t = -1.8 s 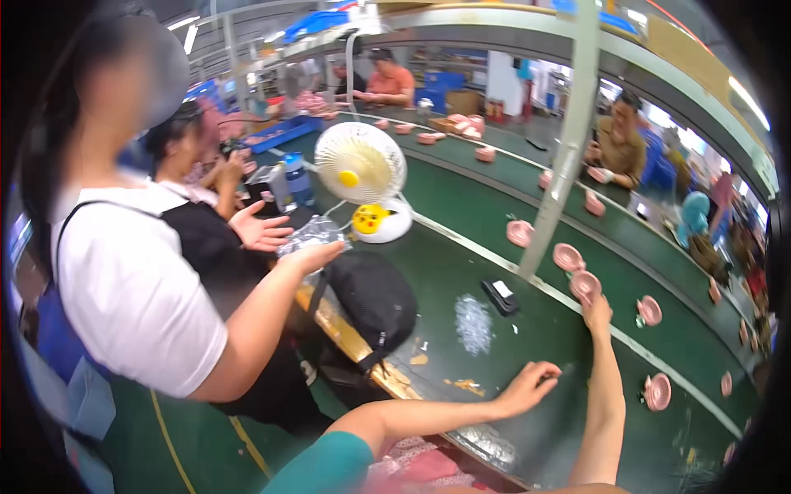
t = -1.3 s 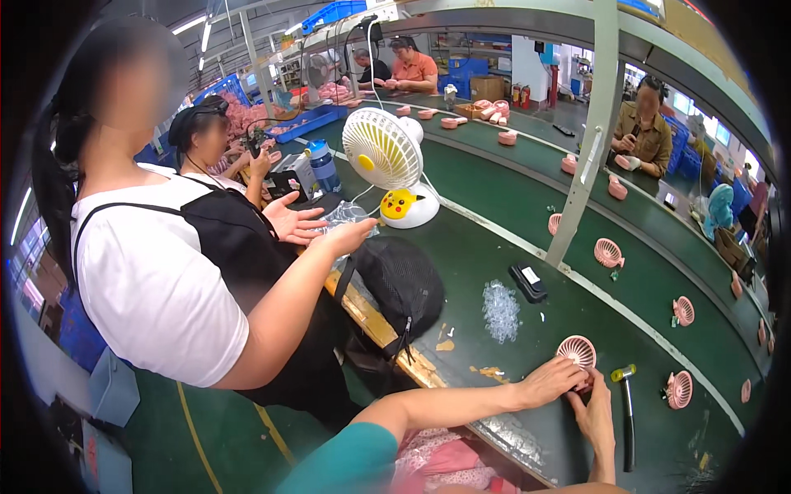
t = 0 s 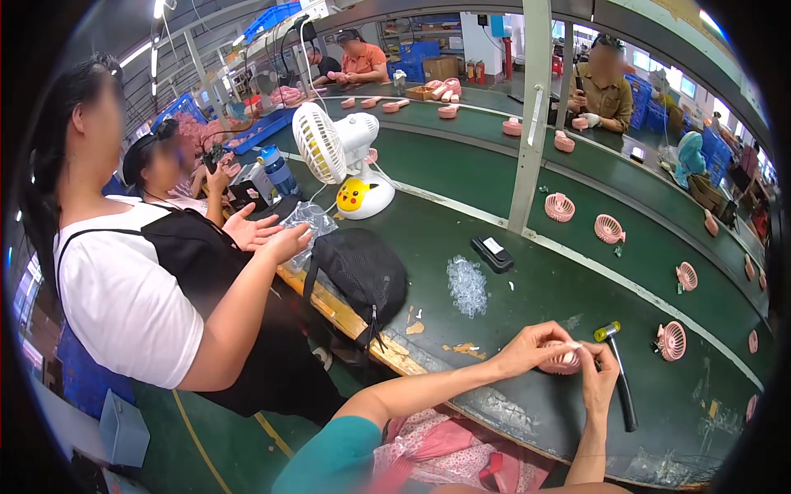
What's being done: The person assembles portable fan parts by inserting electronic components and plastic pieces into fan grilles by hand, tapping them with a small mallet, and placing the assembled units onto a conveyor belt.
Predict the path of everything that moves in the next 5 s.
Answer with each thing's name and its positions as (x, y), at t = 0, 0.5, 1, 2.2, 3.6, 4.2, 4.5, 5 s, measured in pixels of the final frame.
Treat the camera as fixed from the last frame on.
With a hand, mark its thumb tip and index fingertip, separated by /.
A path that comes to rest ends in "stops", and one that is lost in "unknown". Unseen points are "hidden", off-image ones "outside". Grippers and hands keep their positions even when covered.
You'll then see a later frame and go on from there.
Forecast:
small yellow-headed mallet: (619, 368) (619, 368) (614, 349) (619, 365) stops
pink fan grille: (560, 358) (560, 347) (562, 348) (556, 354) (550, 364) (563, 355) (593, 262) (633, 252)
pink fan grille: (559, 206) (559, 206) (559, 206) (559, 206) (559, 206) (559, 206) (559, 206) (679, 277)
left hand: (565, 352)/(566, 342) (545, 373)/(556, 352) (549, 374)/(562, 356) (510, 297)/(511, 293) (543, 339)/(548, 332) (551, 326)/(554, 317) (548, 340)/(549, 325) (558, 349)/(560, 337)
right hand: (582, 349)/(580, 348) (597, 363)/(611, 342) (606, 373)/(611, 356) (570, 341)/(571, 334) (560, 347)/(563, 339) (574, 326)/(574, 321) (605, 264)/(608, 253) (667, 289)/(675, 282)

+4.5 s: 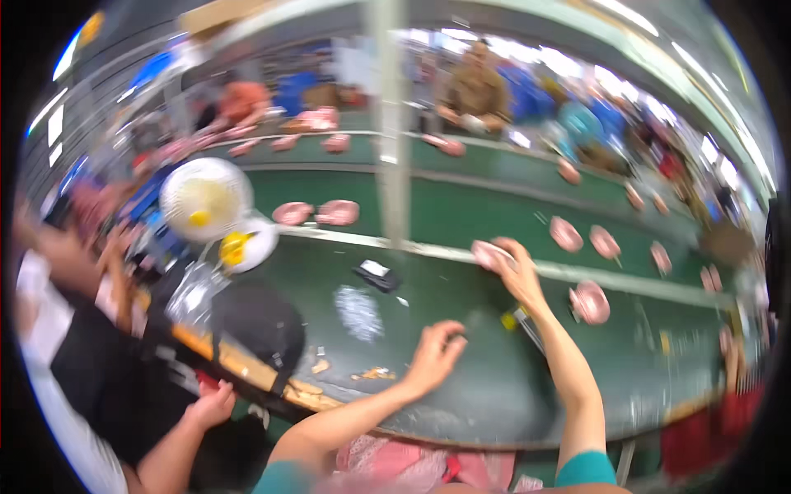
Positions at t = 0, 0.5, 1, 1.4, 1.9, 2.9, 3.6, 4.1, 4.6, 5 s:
small yellow-headed mallet: (529, 330) (529, 330) (529, 330) (529, 330) (529, 330) (529, 330) (529, 330) (551, 347) (541, 343) (557, 343)
pink fan grille: (491, 256) (617, 253) stops
pink fan grille: (565, 233) (591, 239) (585, 229) (480, 311) (455, 323) (455, 326) (476, 354) (472, 359) (468, 362) (459, 362)
left hand: (463, 342)/(460, 328) (477, 348)/(476, 336) (468, 349)/(470, 339) (445, 331)/(455, 318) (462, 347)/(470, 335) (461, 349)/(459, 344) (470, 366)/(469, 343) (464, 378)/(466, 356) (442, 337)/(445, 328) (363, 287)/(360, 282)
right hand: (505, 254)/(506, 242) (582, 255)/(589, 246) (579, 247)/(581, 242) (493, 318)/(488, 313) (479, 334)/(481, 322) (481, 345)/(477, 339) (493, 332)/(496, 333) (543, 349)/(548, 333) (533, 346)/(537, 332) (477, 340)/(480, 332)

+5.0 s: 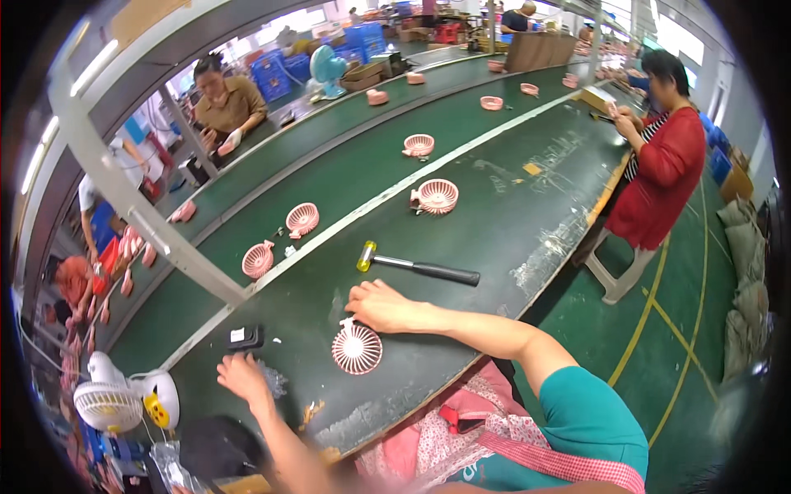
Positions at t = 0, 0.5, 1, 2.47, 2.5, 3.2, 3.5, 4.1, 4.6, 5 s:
pink fan grille: (357, 350) (358, 351) (353, 354) (348, 363) (349, 365) (344, 355) (310, 272) (279, 245) stops
pink fan grille: (257, 259) (257, 259) (257, 259) (257, 259) (257, 259) (257, 259) (257, 259) (365, 185) (349, 303) (354, 314)
left hand: (249, 357)/(244, 356) (249, 354)/(246, 349) (315, 331)/(317, 323) (345, 334)/(343, 328) (348, 335)/(345, 328) (334, 331)/(333, 327) (320, 325)/(312, 315) (336, 320)/(327, 311) (351, 331)/(348, 311) (375, 340)/(379, 322)
right hand: (359, 318)/(355, 310) (348, 327)/(347, 323) (342, 330)/(337, 324) (355, 326)/(350, 321) (356, 327)/(351, 321) (348, 323)/(350, 317) (324, 257)/(325, 250) (371, 190)/(371, 181) (371, 286)/(362, 291) (368, 295)/(353, 298)

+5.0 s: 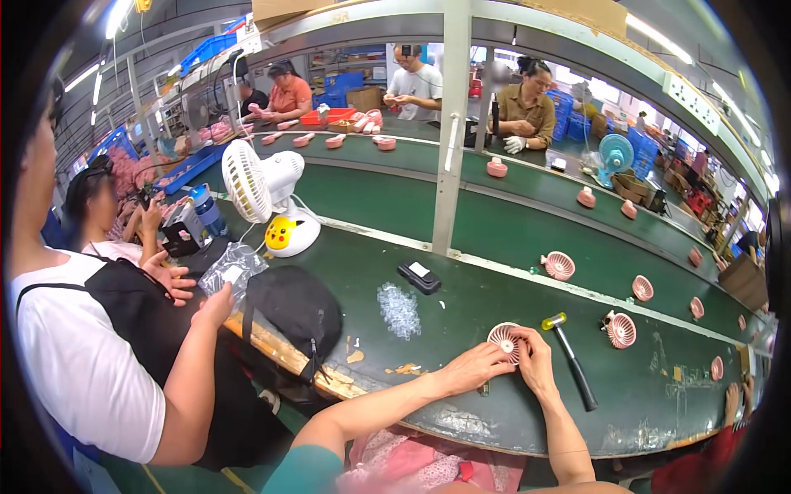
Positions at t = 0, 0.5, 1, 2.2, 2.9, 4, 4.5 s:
pink fan grille: (507, 343) (517, 318) (511, 320) (537, 345) (527, 349) (501, 349) (505, 343)
left hand: (495, 373)/(512, 366) (490, 355)/(501, 345) (484, 352)/(492, 344) (491, 352)/(491, 342) (489, 383)/(497, 359) (412, 287)/(411, 284) (480, 335)/(486, 331)
right hand: (524, 342)/(514, 333) (521, 327)/(519, 319) (501, 351)/(502, 349) (505, 352)/(506, 349) (564, 356)/(570, 343) (505, 345)/(505, 341) (502, 345)/(504, 337)

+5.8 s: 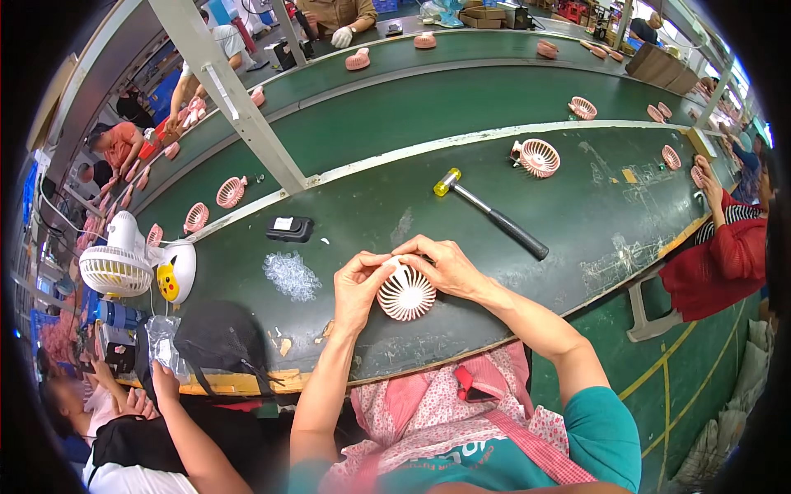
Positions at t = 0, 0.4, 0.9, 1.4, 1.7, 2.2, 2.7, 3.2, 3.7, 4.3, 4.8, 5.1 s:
pink fan grille: (407, 293) (404, 291) (400, 289) (402, 120) (555, 96) stops
pink fan grille: (230, 191) (230, 191) (230, 191) (230, 191) (230, 191) (267, 172) (345, 229) (405, 247) (400, 249) (397, 252) (391, 250) (374, 251)
pink fan grille: (538, 157) (538, 157) (538, 157) (538, 157) (538, 157) (538, 157) (538, 157) (538, 157) (501, 228) hidden hidden hidden
left hand: (390, 266)/(388, 255) (382, 262)/(381, 254) (389, 254)/(388, 244) (409, 248)/(406, 238) (419, 252)/(420, 245) (423, 257)/(420, 251) (403, 262)/(392, 233) (407, 270)/(410, 255) (402, 271)/(404, 258) (405, 272)/(406, 260) (398, 266)/(401, 258) (389, 259)/(388, 252)
right hand: (403, 260)/(400, 250) (406, 255)/(409, 248) (411, 250)/(412, 246) (397, 151)/(393, 136) (339, 165)/(326, 147) (320, 167)/(312, 157) (395, 243)/(397, 222) (515, 184)/(525, 160) (522, 219)/(515, 221) (502, 158)/(509, 133) (413, 271)/(408, 243) (405, 265)/(407, 260)

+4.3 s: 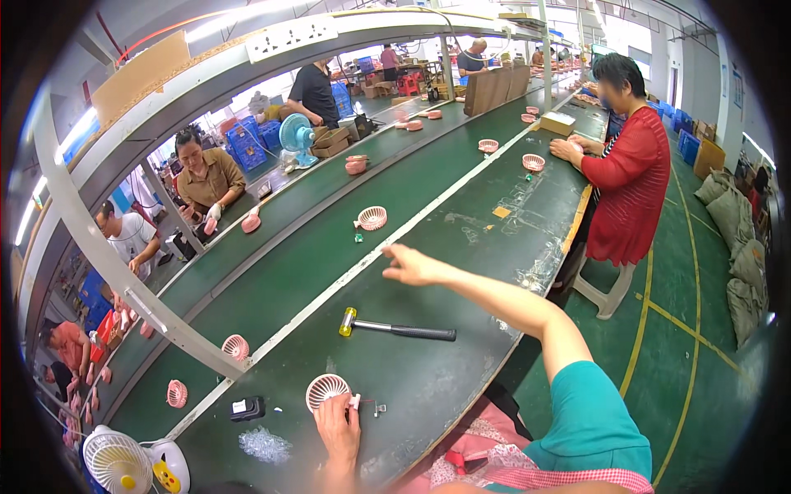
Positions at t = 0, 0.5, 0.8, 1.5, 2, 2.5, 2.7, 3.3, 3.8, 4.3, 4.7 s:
small yellow-headed mallet: (392, 329) (392, 329) (392, 329) (392, 329) (392, 329) (366, 366) (377, 345) (385, 338) stops
pink fan grille: (328, 395) (322, 396) (310, 402) (345, 412) (346, 406) (349, 403) (347, 411) (348, 418) (343, 421) stops
left hand: (352, 406)/(347, 396) (343, 403)/(342, 397) (333, 402)/(329, 396) (337, 401)/(330, 397) (368, 415)/(349, 401) (371, 413)/(352, 400) (328, 410)/(318, 403) (261, 417)/(256, 416) (309, 402)/(308, 392) (321, 402)/(319, 393) (318, 401)/(318, 393)
right hand: (383, 275)/(381, 250) (356, 402)/(341, 383) (346, 400)/(347, 396) (338, 394)/(337, 394) (376, 350)/(366, 332) (372, 368)/(359, 358) (375, 350)/(367, 342) (347, 387)/(342, 383) (335, 394)/(331, 388) stops

